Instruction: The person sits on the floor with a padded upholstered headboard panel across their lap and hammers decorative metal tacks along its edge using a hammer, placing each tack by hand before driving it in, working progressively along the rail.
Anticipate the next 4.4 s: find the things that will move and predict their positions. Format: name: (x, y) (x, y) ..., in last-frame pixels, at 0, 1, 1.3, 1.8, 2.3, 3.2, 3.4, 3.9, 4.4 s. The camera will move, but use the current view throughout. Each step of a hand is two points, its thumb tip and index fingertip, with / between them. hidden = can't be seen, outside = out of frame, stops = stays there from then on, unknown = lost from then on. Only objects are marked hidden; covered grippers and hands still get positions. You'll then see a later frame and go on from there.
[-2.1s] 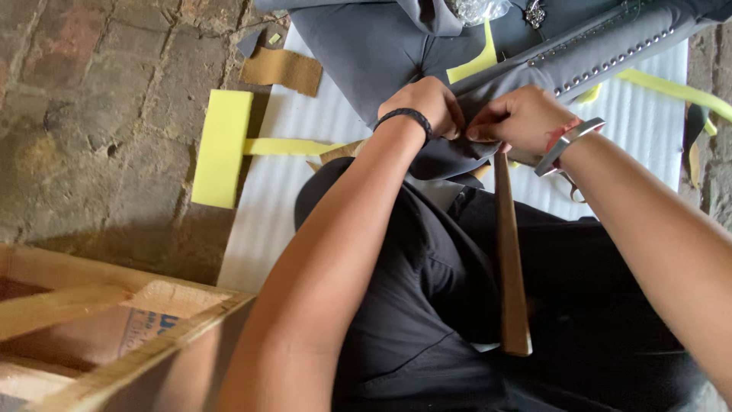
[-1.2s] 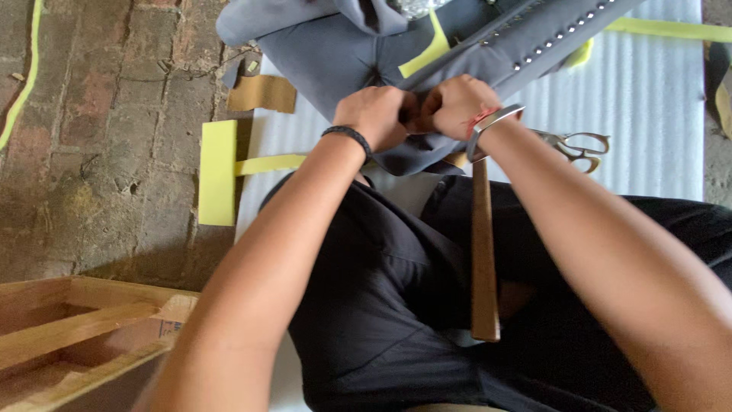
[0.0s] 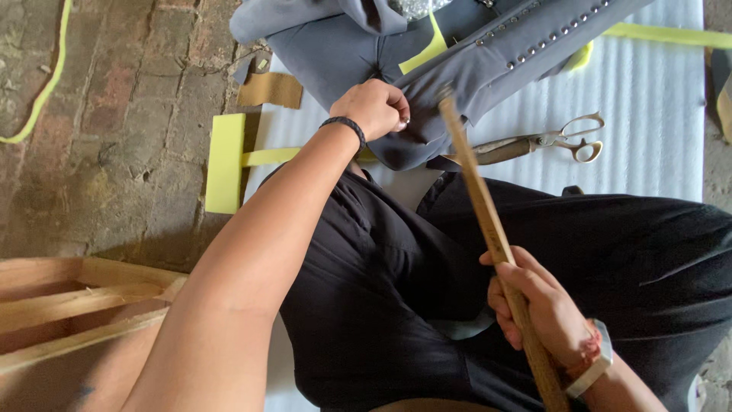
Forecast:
wooden-handled hammer: (492, 229) (471, 229) (477, 225) (475, 223) (489, 204) (539, 71) (522, 23) (505, 119) (514, 126)
left hand: (397, 124)/(403, 121) (398, 120)/(407, 116) (394, 109)/(406, 117) (394, 107)/(405, 118) (380, 91)/(399, 102) (402, 101)/(384, 99) (396, 99)/(377, 101) stops
right hand: (503, 268)/(480, 262) (487, 244)/(478, 279) (489, 245)/(480, 281) (490, 246)/(484, 286) (498, 242)/(486, 279) (546, 131)/(555, 125) (557, 101)/(561, 89) (531, 129)/(542, 126) (534, 134)/(542, 127)

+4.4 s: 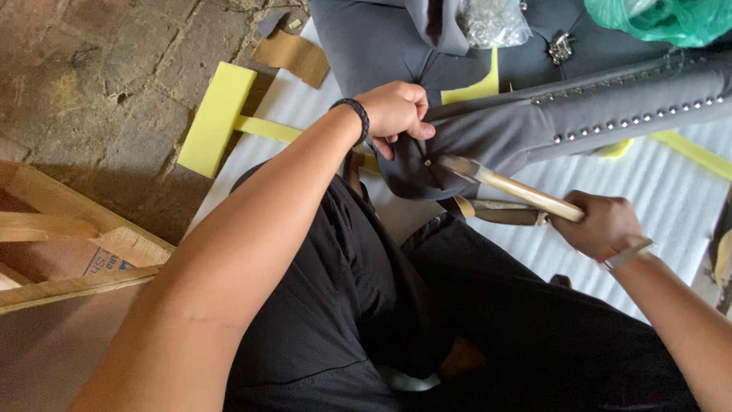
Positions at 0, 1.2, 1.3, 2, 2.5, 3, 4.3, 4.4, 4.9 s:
wooden-handled hammer: (535, 199) (547, 205) (537, 199) (593, 211) (578, 209) (587, 199) stops
left hand: (435, 133)/(416, 124) (435, 133)/(421, 123) (435, 135)/(421, 125) (424, 157)/(419, 119) (436, 137)/(419, 124) (464, 154)/(461, 154) (449, 148)/(433, 134) (450, 146)/(438, 136) (435, 135)/(430, 114)
right hand: (552, 214)/(561, 210) (553, 203)/(564, 207) (553, 210)/(566, 215) (604, 222)/(613, 211) (573, 205)/(579, 187) (552, 156)/(544, 152) (465, 138)/(467, 123) (466, 138)/(464, 123) (453, 135)/(448, 125)

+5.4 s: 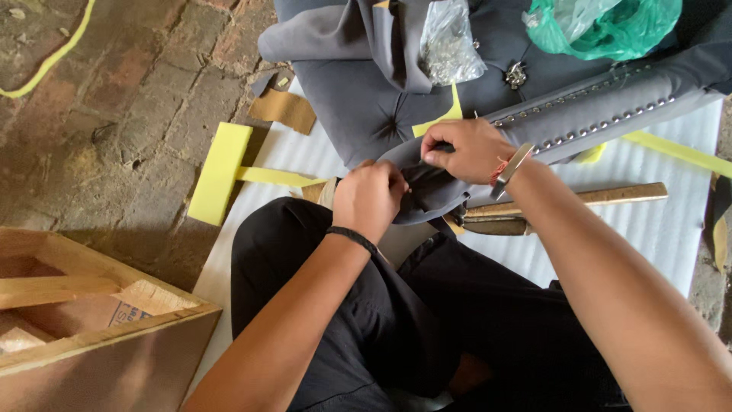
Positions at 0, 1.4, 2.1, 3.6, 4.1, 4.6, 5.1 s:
left hand: (408, 187)/(401, 181) (419, 162)/(408, 165) (428, 157)/(423, 152) (424, 145)/(432, 137) (455, 160)/(446, 148) (423, 164)/(411, 159) (431, 163)/(420, 163)
right hand: (424, 160)/(425, 152) (464, 146)/(465, 134) (462, 176)/(467, 144) (458, 160)/(464, 129) (520, 101)/(524, 101) (519, 92)/(518, 92) (519, 80)/(524, 81)

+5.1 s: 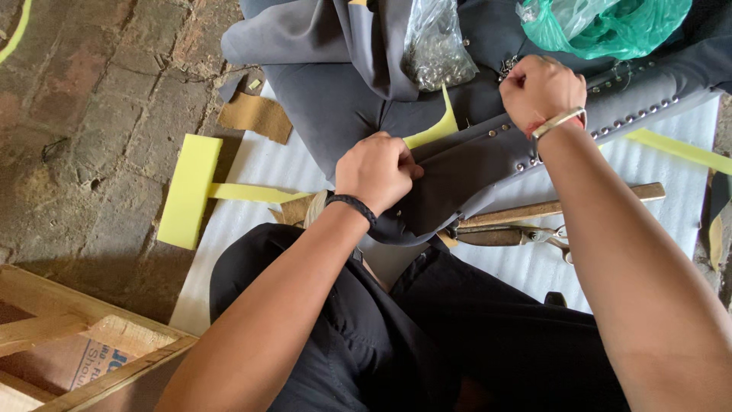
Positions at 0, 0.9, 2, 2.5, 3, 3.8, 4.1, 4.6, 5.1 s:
wooden-handled hammer: (551, 208) (551, 208) (551, 208) (551, 208) (551, 208) (597, 241) (531, 210) (527, 212) (527, 216)
silver dome-head tack: (502, 79) (425, 164) (425, 167) (419, 176) (421, 171) (419, 164) stops
left hand: (419, 172)/(407, 171) (416, 169)/(418, 153) (413, 173)/(412, 157) (412, 173)/(409, 167) (406, 171)/(405, 162) (407, 166)/(410, 154) (407, 164)/(405, 147) (405, 168)/(408, 152) (404, 167)/(406, 154)
right hand: (509, 75)/(514, 76) (434, 159)/(433, 159) (437, 160)/(430, 165) (554, 209)/(549, 205) (550, 232)/(540, 199) (593, 259)/(614, 238) (532, 229)/(543, 219) (532, 231)/(545, 217) (527, 235)/(541, 225)

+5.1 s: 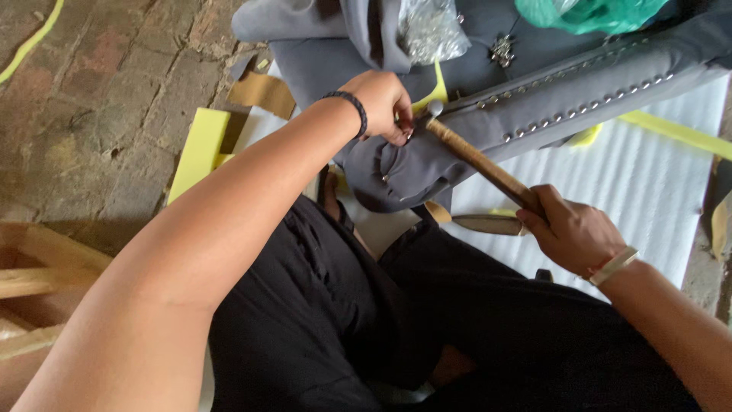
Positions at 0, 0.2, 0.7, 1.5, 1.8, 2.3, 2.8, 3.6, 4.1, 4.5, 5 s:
wooden-handled hammer: (517, 191) (515, 190) (510, 193) (509, 192) (515, 187) (509, 179) (512, 183) (522, 147) (513, 171) (530, 171) (524, 180)
left hand: (400, 144)/(403, 132) (401, 145)/(407, 132) (400, 145)/(404, 130) (397, 145)/(399, 133) (397, 143)/(397, 115) (392, 149)/(386, 122) (394, 152)/(390, 124) (398, 156)/(394, 127) stops
right hand: (521, 215)/(535, 207) (524, 219)/(537, 208) (520, 220)/(530, 210) (518, 222)/(529, 213) (523, 219)/(537, 203) (512, 214)/(525, 184) (520, 209)/(536, 185) (551, 194)/(571, 190) (530, 207)/(553, 209) (538, 200)/(558, 178) (528, 202)/(542, 183)

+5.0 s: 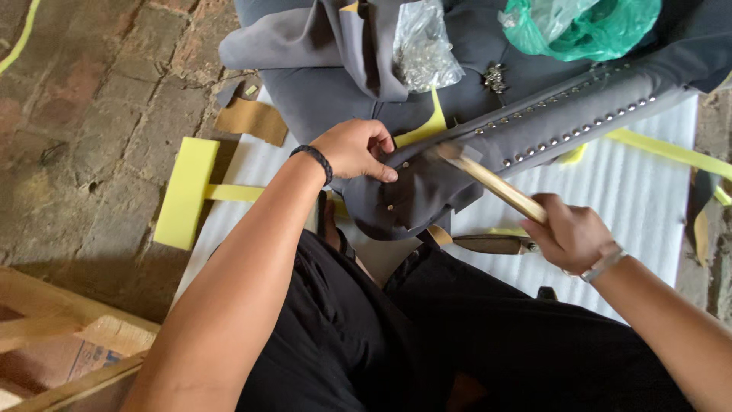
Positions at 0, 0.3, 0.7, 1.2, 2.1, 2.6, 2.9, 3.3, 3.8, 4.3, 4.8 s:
wooden-handled hammer: (524, 204) (533, 192) (531, 195) (535, 202) (462, 258) (477, 272) (481, 259) (488, 279) (488, 268) (480, 267) (496, 267)
left hand: (393, 178)/(387, 151) (392, 179)/(385, 151) (396, 178)/(391, 150) (410, 175)/(411, 139) (411, 176)/(394, 147) (392, 129)/(376, 128) (402, 116)/(402, 110) (450, 133)/(459, 133) (417, 115)/(426, 102) (439, 126)/(443, 112) (449, 133)/(452, 127)
right hand: (522, 219)/(534, 200) (530, 214)/(545, 202) (527, 214)/(542, 201) (528, 220)/(548, 207) (447, 251)/(451, 240) (462, 273)/(465, 249) (459, 272)/(467, 257) (468, 303)/(472, 277) (470, 273)/(477, 265) (458, 276)/(466, 261) (474, 278)/(482, 257)

